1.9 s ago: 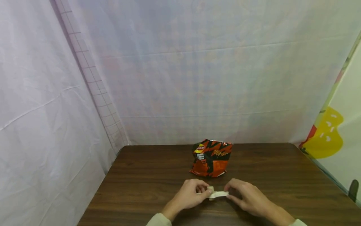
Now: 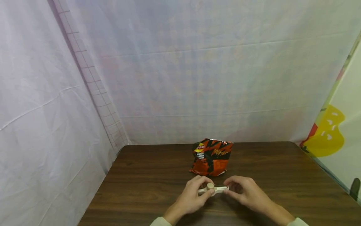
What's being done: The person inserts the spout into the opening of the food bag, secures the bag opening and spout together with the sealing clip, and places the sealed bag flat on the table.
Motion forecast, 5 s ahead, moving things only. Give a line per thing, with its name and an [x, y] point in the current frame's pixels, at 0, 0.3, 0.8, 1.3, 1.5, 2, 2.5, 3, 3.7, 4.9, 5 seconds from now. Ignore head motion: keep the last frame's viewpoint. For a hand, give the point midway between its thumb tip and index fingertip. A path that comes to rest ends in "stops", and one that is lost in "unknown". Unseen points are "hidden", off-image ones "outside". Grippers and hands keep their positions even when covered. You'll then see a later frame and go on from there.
white hinged sealing clip: [214, 191] [213, 190] [213, 190] [212, 189] [211, 190] [210, 192] [211, 195] [212, 198] [211, 199] stops
cream capped spout: [210, 187] [209, 186] [208, 185] [206, 184] [205, 184] [205, 184] [207, 187] [209, 190] [204, 185] [197, 171] [196, 170]
left hand: [218, 186] [217, 185] [216, 185] [214, 183] [214, 183] [214, 183] [216, 185] [218, 188] [212, 181] [202, 166] [202, 165]
right hand: [228, 187] [229, 187] [228, 187] [227, 188] [228, 191] [225, 199] [226, 203] [227, 204] [227, 206] [223, 176] [222, 174]

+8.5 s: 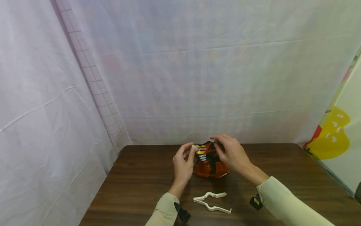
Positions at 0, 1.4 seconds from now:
right hand: [216, 140] [207, 148]

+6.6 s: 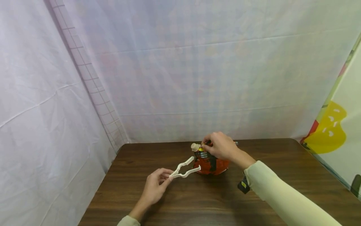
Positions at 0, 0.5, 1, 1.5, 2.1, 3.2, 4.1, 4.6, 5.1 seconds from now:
white hinged sealing clip: [184, 170] [184, 163] [188, 159] [191, 158] [193, 155] [195, 153] [196, 152] [198, 151] [198, 149]
left hand: [179, 174] [180, 168] [183, 163] [186, 161] [189, 159] [191, 154] [192, 152] stops

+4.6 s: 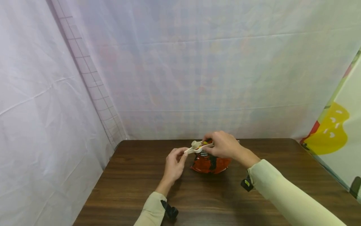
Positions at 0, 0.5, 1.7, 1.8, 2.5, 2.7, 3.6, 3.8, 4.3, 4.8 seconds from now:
left hand: [194, 150] [194, 150] [195, 153] [195, 153] [197, 154] [197, 155] [199, 153] [199, 153] [198, 153] [205, 152]
right hand: [207, 146] [208, 140] [212, 134] [212, 134] [212, 134] [212, 134] [212, 136] stops

